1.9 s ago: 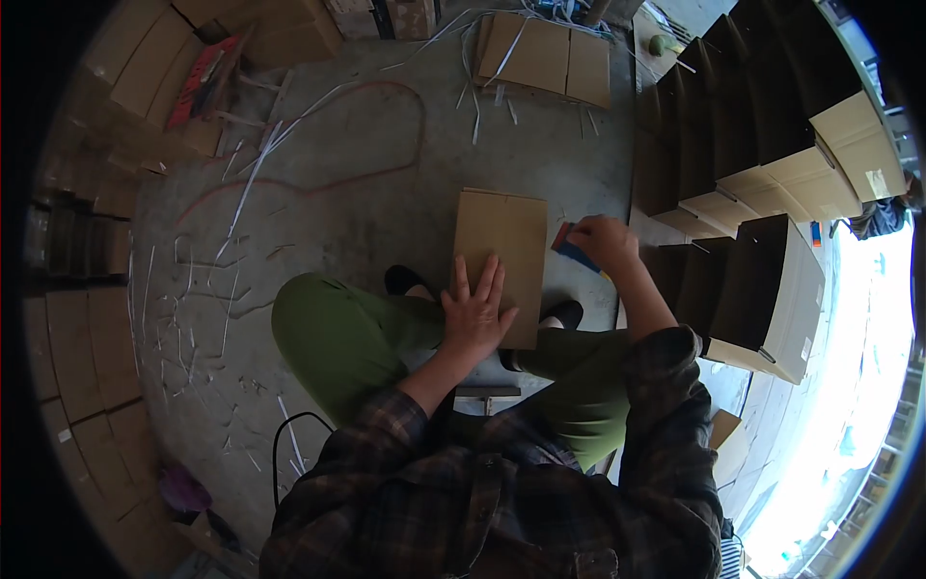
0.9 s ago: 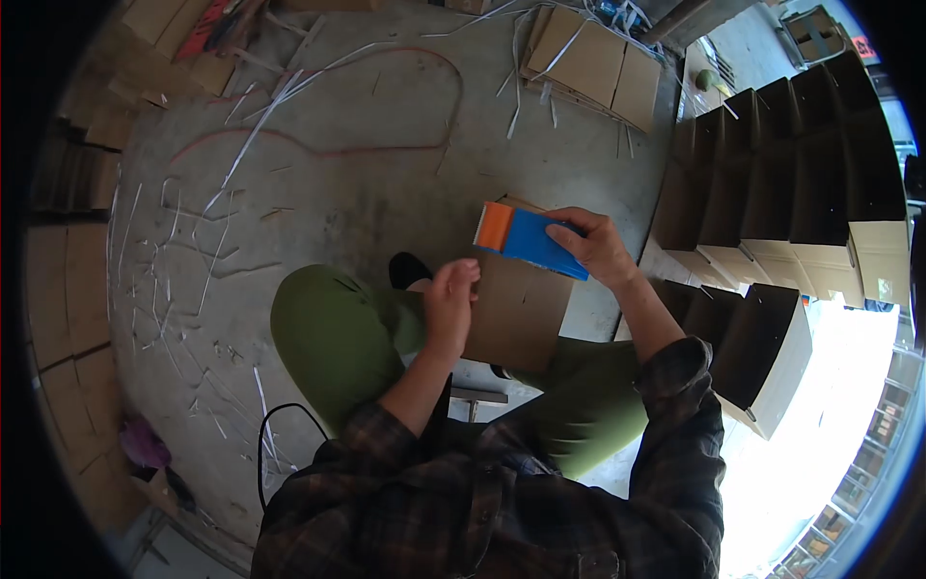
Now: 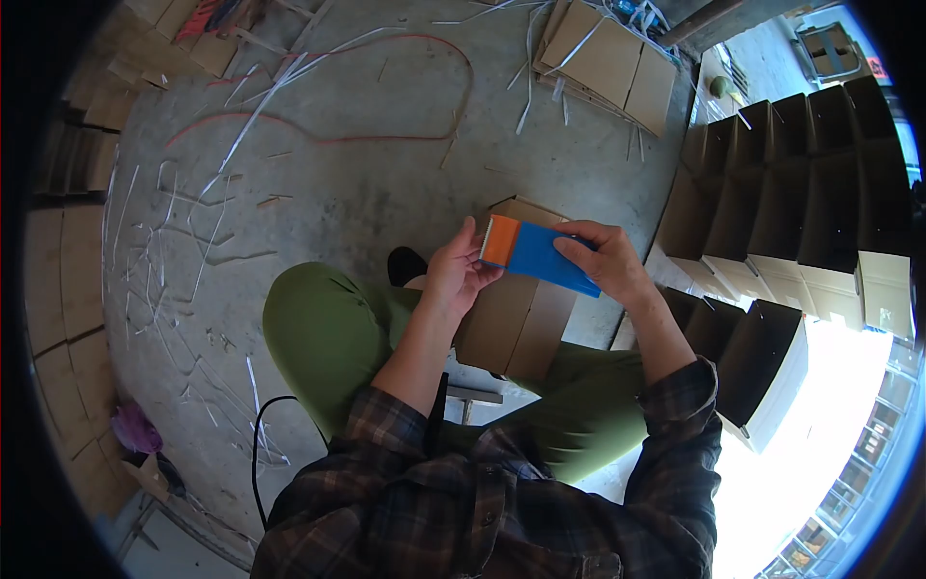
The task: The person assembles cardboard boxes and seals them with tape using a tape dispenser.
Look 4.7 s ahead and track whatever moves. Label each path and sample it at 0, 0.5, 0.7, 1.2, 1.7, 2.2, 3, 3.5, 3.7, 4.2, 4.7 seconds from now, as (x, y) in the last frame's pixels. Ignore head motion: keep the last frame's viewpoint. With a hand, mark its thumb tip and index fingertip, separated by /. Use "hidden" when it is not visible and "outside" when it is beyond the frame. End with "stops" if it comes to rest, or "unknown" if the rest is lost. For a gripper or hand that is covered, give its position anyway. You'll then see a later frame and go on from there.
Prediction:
brown cardboard box: (518, 301) (518, 301) (518, 301) (518, 301) (518, 297) (532, 297) (535, 289) (534, 290) (535, 288) stops
blue and orange tape dispenser: (540, 255) (535, 253) (547, 258) (548, 256) (551, 256) (558, 256) (561, 256) (572, 263) (576, 264) (667, 308) (622, 289)
left hand: (467, 219)/(492, 235) (483, 224)/(490, 234) (469, 217)/(473, 225) (479, 223)/(482, 230) (470, 231)/(463, 220) (483, 279)/(479, 258) (521, 341)/(554, 304) stops
right hand: (558, 244)/(554, 233) (553, 244)/(550, 231) (565, 248)/(562, 236) (567, 249)/(567, 236) (567, 247)/(570, 234) (574, 239)/(575, 232) (564, 249)/(583, 241) (575, 256)/(590, 259) (584, 257)/(598, 264) (679, 308)/(681, 309) (627, 289)/(636, 291)

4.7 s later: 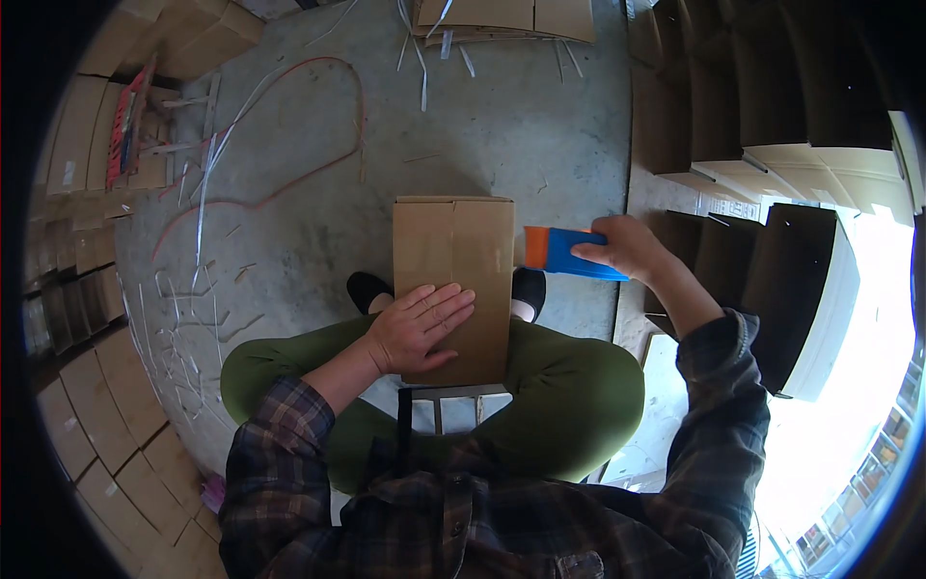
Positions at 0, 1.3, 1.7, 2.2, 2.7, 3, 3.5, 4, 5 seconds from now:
brown cardboard box: (453, 285) (441, 284) (441, 284) (441, 284) (441, 284) (441, 284) (441, 284) (466, 270) (441, 305)
blue and orange tape dispenser: (573, 252) (505, 389) (478, 399) (480, 387) (470, 389) (474, 384) (468, 364) (464, 358) (479, 355)
left hand: (450, 351)/(469, 307) (408, 371)/(452, 358) (415, 366)/(437, 362) (348, 350)/(375, 342) (418, 357)/(431, 359) (360, 334)/(370, 339) (358, 313)/(366, 316) (406, 308)/(400, 297) (454, 372)/(442, 304)
right hand: (574, 253)/(596, 246) (513, 398)/(541, 377) (484, 414)/(513, 388) (488, 400)/(521, 377) (478, 401)/(502, 376) (480, 394)/(510, 377) (474, 373)/(504, 358) (465, 360)/(502, 349) (468, 357)/(503, 336)

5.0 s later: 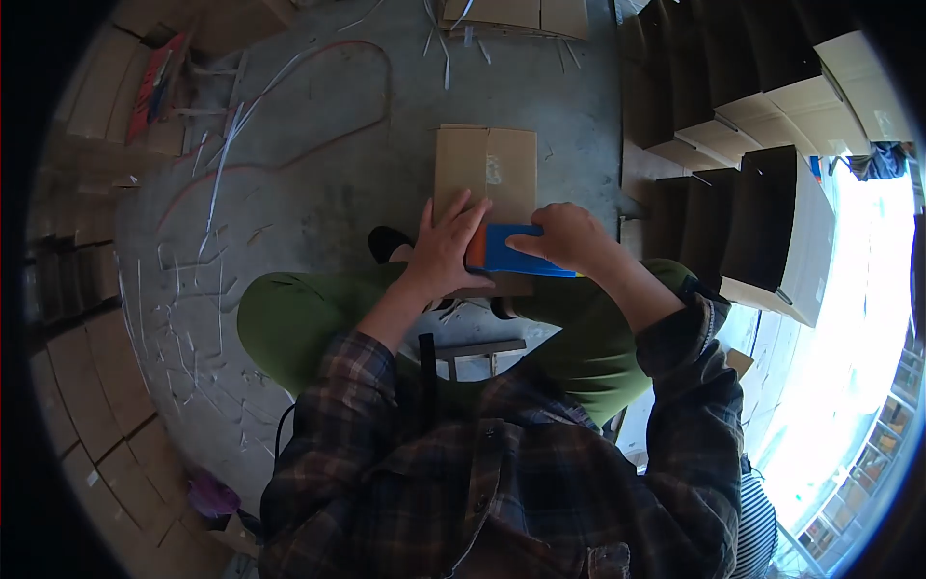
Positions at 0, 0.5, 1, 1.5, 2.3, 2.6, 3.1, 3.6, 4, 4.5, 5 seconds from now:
blue and orange tape dispenser: (518, 249) (553, 256) (624, 256) (566, 250) (572, 227) (575, 176) (513, 126) (557, 191) (528, 235) (511, 234) (489, 217)
left hand: (489, 281)/(488, 200) (488, 280)/(487, 197) (486, 280)/(488, 198) (486, 281)/(486, 201) (496, 255)/(461, 187) (471, 237)/(460, 241) (484, 240)/(500, 261) (447, 212)/(482, 222) (459, 227)/(476, 227) (451, 218)/(461, 220) (364, 203)/(371, 207)
right hand: (511, 245)/(537, 235) (558, 256)/(573, 250) (634, 256)/(644, 255) (568, 247)/(583, 239) (559, 218)/(559, 217) (538, 177)/(544, 176) (491, 151)/(497, 144) (578, 188)/(589, 192) (542, 235)/(554, 224) (526, 232)/(541, 226) (494, 210)/(519, 206)

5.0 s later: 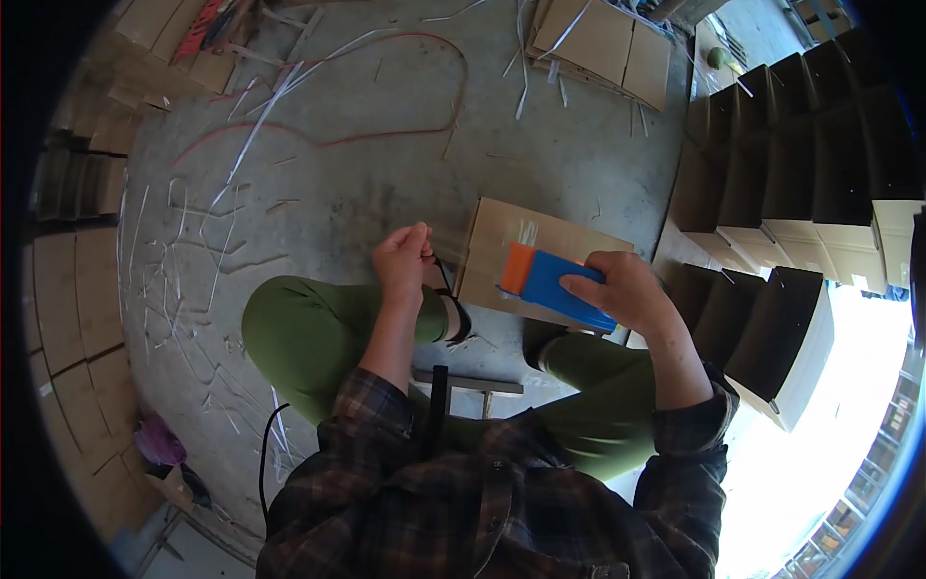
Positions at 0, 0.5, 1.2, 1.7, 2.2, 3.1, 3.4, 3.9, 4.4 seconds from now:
brown cardboard box: (543, 265) (543, 265) (543, 265) (533, 264) (524, 258) (556, 269) (564, 269) (571, 271) (599, 269)
blue and orange tape dispenser: (557, 285) (534, 271) (524, 266) (522, 266) (523, 265) (536, 270) (608, 293) (676, 305) (665, 299)
left hand: (422, 224)/(427, 229) (404, 218)/(411, 224) (429, 227)/(433, 234) (460, 236)/(458, 240) (435, 237)/(448, 227) (475, 240)/(471, 217) (474, 239)/(468, 217) (465, 244)/(461, 224) (520, 260)/(513, 210)
right hand: (567, 283)/(586, 282) (540, 266)/(564, 265) (528, 257)/(557, 261) (528, 257)/(559, 262) (529, 257)/(560, 261) (532, 261)/(561, 263) (613, 290)/(628, 287) (685, 302)/(691, 303) (672, 296)/(681, 297)

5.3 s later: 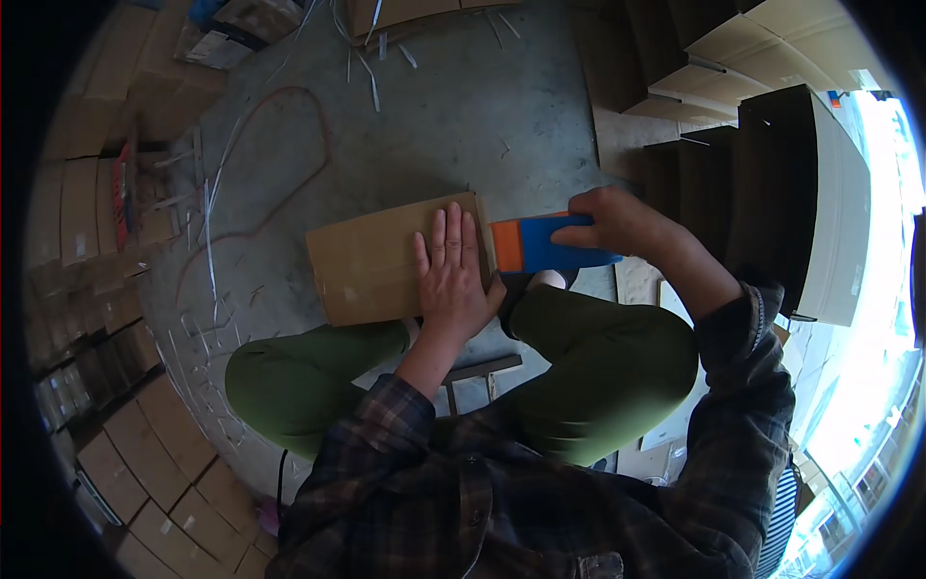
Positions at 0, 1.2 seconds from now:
blue and orange tape dispenser: (551, 243) (526, 230)
right hand: (557, 243)/(575, 225) (519, 223)/(543, 210)

